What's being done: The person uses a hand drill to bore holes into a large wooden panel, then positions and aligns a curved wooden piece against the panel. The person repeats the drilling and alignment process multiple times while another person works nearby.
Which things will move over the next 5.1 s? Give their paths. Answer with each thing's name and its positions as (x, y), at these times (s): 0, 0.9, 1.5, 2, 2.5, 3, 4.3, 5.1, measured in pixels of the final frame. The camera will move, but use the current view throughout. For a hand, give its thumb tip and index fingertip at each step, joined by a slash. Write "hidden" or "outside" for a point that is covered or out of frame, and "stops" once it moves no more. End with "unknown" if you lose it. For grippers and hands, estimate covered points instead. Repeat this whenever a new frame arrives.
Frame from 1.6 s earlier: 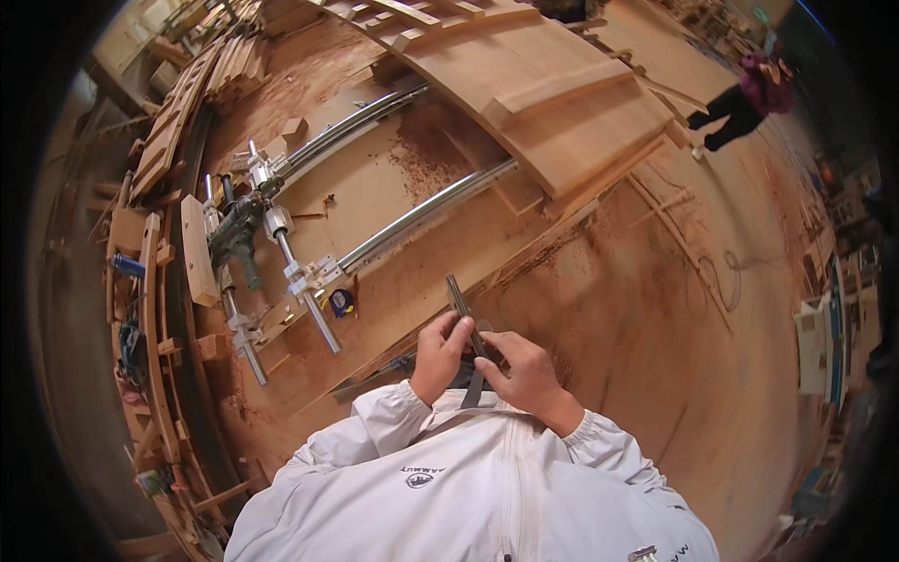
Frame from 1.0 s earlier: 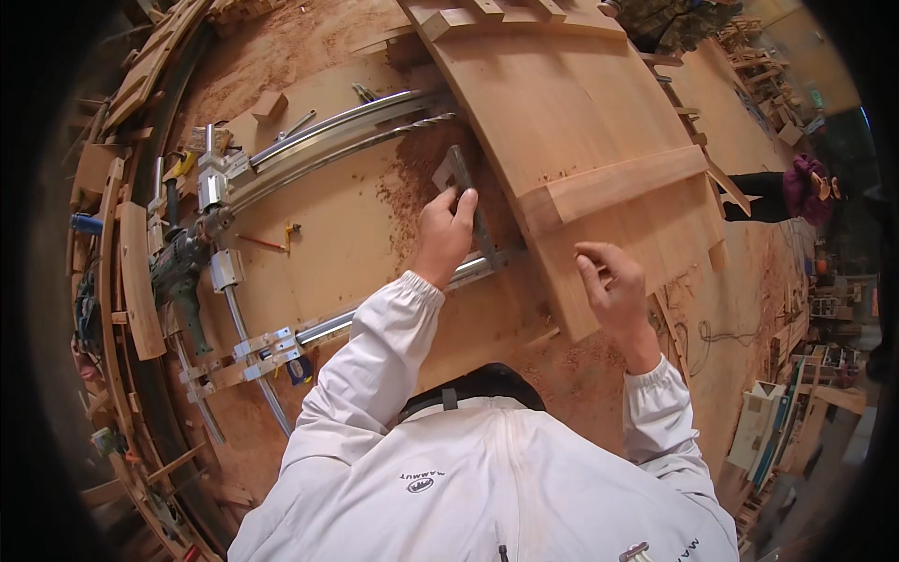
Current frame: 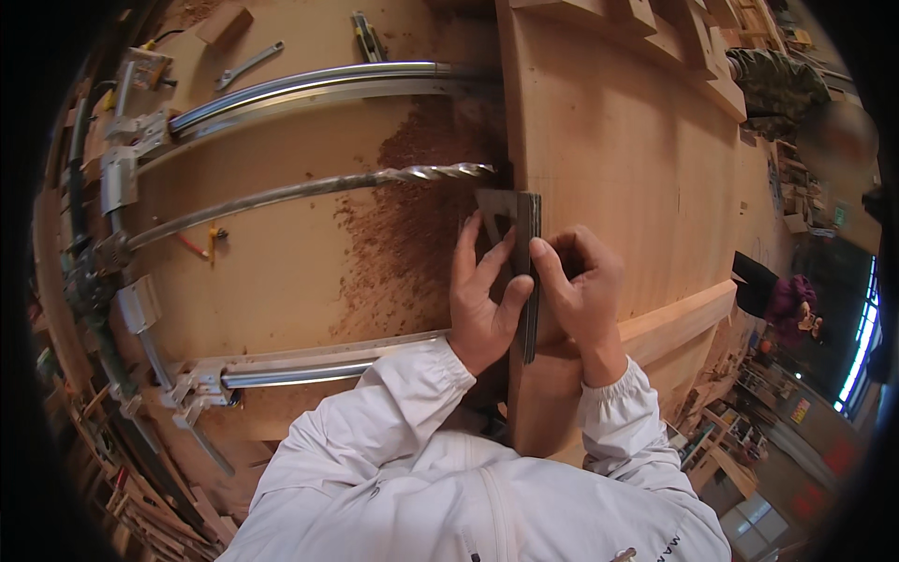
metal triangle square: (520, 246) (526, 225) stops
left hand: (538, 284)/(513, 230) (539, 291)/(497, 220) (534, 290)/(501, 216) (531, 288)/(500, 218) (531, 291)/(504, 220) (530, 288)/(502, 217) (526, 288)/(499, 215) (520, 275)/(504, 219)
right hand: (536, 242)/(548, 253) (534, 266)/(547, 267) (531, 267)/(546, 268) (528, 267)/(540, 265) (528, 271)/(540, 268) (528, 270)/(539, 269) (527, 267)/(539, 265) (515, 271)/(549, 267)

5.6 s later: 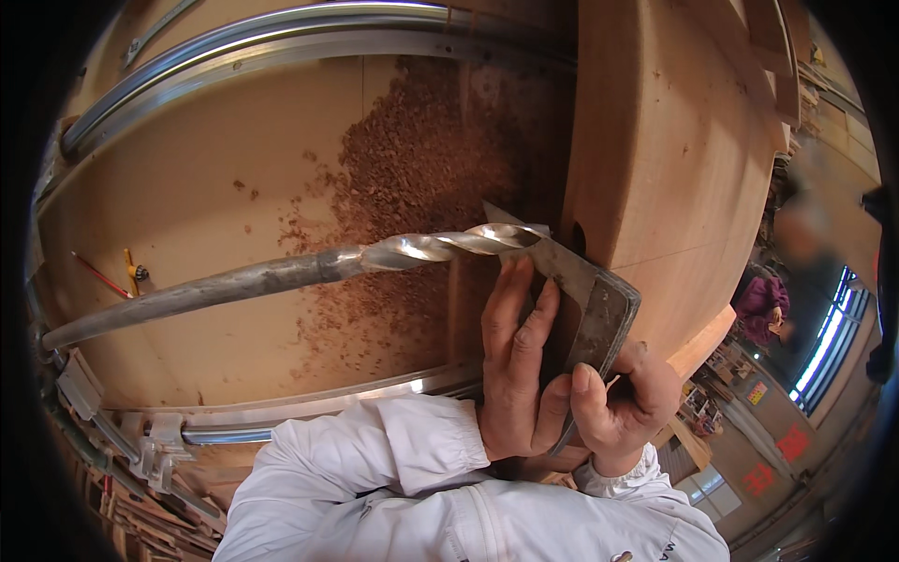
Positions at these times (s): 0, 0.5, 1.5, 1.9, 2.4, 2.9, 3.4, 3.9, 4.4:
metal triangle square: (587, 309) (588, 308) (533, 357) (338, 407) (287, 356) (338, 409) stops
left hand: (573, 381)/(545, 281) (573, 381)/(543, 282) (540, 415)/(525, 351) (328, 400)/(317, 382) (282, 354)/(271, 336) (423, 445)/(433, 431) (414, 424)/(419, 393) (404, 411)/(405, 381) (357, 430)/(348, 402)
right hand: (565, 370)/(595, 371) (560, 371)/(595, 373) (536, 382)/(563, 382) (558, 336)/(572, 334) (601, 468)/(586, 462) (589, 432)/(575, 435) (604, 417)/(594, 419) (675, 367)/(671, 362) (680, 304)/(673, 296)

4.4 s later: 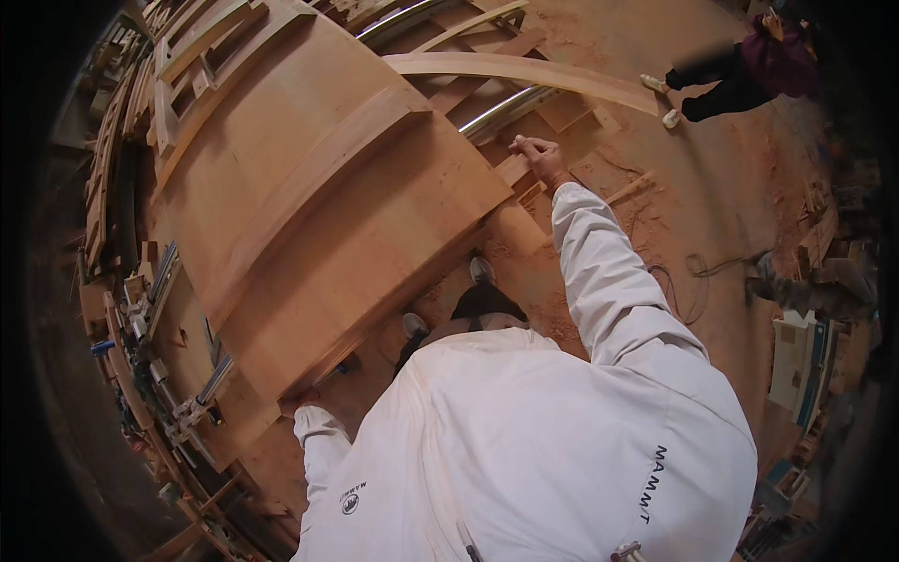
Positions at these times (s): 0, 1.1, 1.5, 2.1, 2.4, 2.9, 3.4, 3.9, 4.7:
large wooden panel with battens: (288, 148) (267, 172) (269, 184) (242, 225) (242, 290) (242, 290) (242, 290) (242, 290) (239, 132)
left hand: (273, 387)/(272, 372) (279, 405)/(280, 377) (276, 375)/(284, 350) (313, 379)/(312, 347) (327, 416)/(335, 387) (306, 388)/(315, 362) (294, 397)/(305, 357) (297, 385)/(306, 368) (252, 328)/(276, 320)
right hand: (516, 138)/(511, 142) (545, 130)/(547, 138) (567, 121)/(563, 125) (522, 125)/(529, 131) (497, 137)/(509, 145) (505, 149)/(522, 159) (500, 156)/(516, 165) (545, 127)/(548, 135) (473, 102)/(455, 129)

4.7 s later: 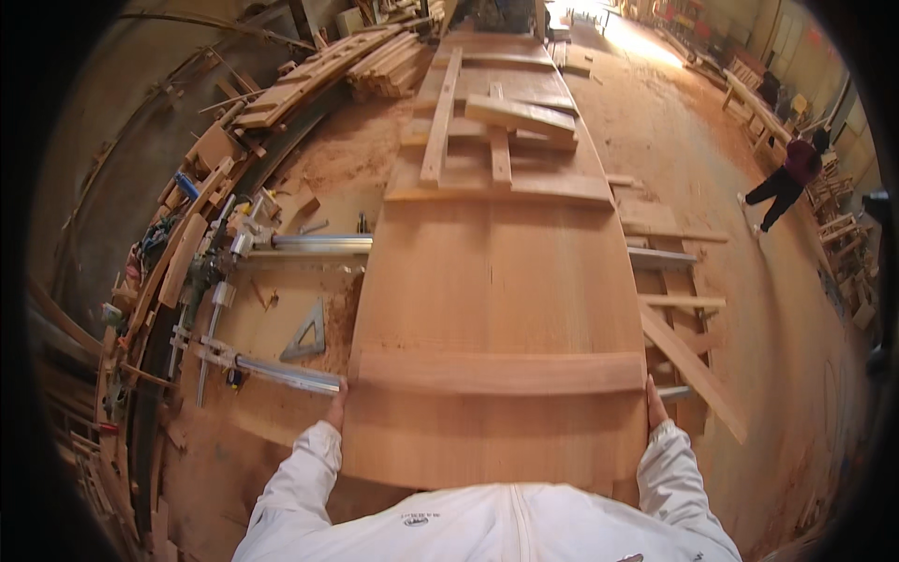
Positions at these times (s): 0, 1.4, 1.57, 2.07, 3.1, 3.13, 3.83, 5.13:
large wooden panel with battens: (499, 253) (491, 258) (490, 259) (486, 266) (495, 261) (495, 261) (498, 262) (489, 267)
right hand: (649, 377)/(620, 381) (659, 377)/(636, 382) (659, 375)/(635, 380) (655, 377)/(630, 384) (664, 390)/(641, 394) (664, 389)/(640, 394) (661, 388)/(634, 397) (660, 379)/(665, 381)

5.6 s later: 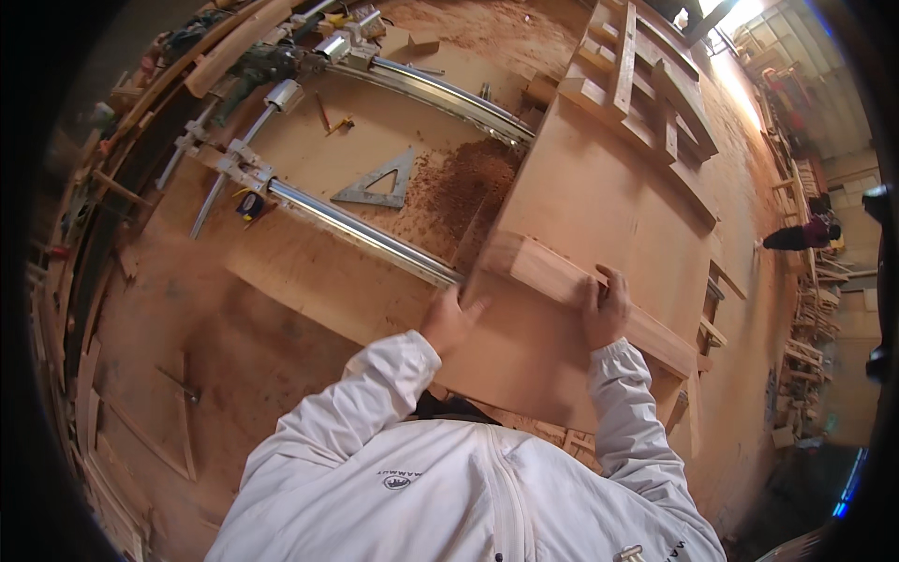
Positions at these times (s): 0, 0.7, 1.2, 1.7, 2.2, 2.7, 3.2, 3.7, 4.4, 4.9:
electric drill with long bit: (316, 66) (316, 66) (333, 72) (347, 79) (356, 87) (369, 97) (392, 130) (392, 144) (386, 152) (373, 162)
left hand: (481, 300)/(464, 288) (414, 212)/(418, 215) (356, 90)/(370, 97) (351, 88)/(364, 94) (355, 90)/(371, 96) (364, 91)/(388, 99) (380, 98)/(399, 106) (388, 104)/(400, 104) (394, 102)/(392, 110) (380, 98)/(384, 105)
right hand: (594, 282)/(600, 272) (591, 293)/(589, 290) (585, 298)/(586, 293) (582, 302)/(586, 300) (584, 300)/(588, 301) (585, 295)/(591, 301) (588, 299)/(596, 310) stops

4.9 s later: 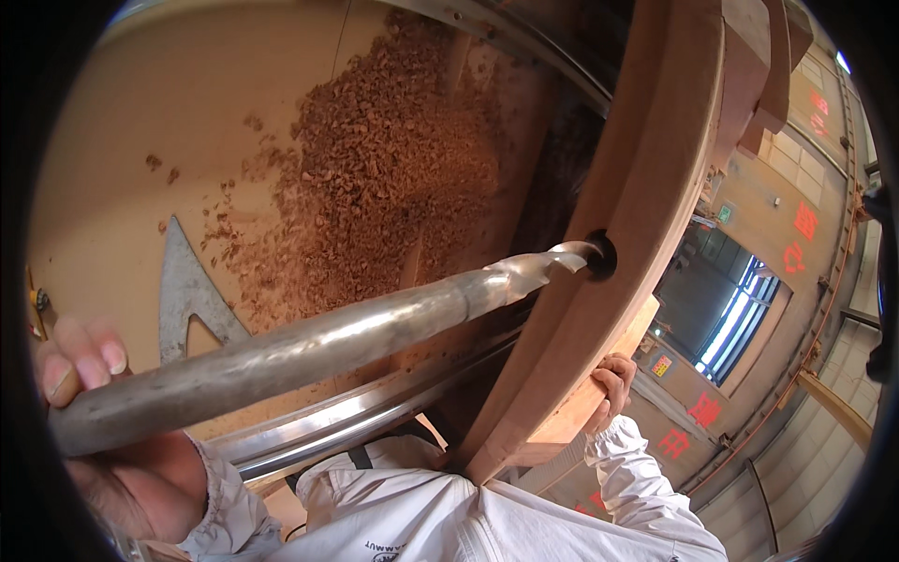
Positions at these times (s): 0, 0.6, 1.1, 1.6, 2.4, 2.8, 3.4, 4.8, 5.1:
large wooden panel with battens: (646, 225) (646, 225) (646, 225) (646, 225) (646, 225) (646, 225) (646, 225) (662, 216) (666, 223)
electric drill with long bit: (169, 396) (160, 389) (66, 299) hidden hidden hidden hidden hidden hidden
right hand: (599, 400)/(597, 374) (600, 400)/(597, 373) (599, 395)/(594, 370) (601, 376)/(598, 359) (510, 437)/(514, 429) (460, 427)/(455, 419) (517, 389)/(513, 383) (582, 323)/(570, 313) (586, 325)/(573, 315)

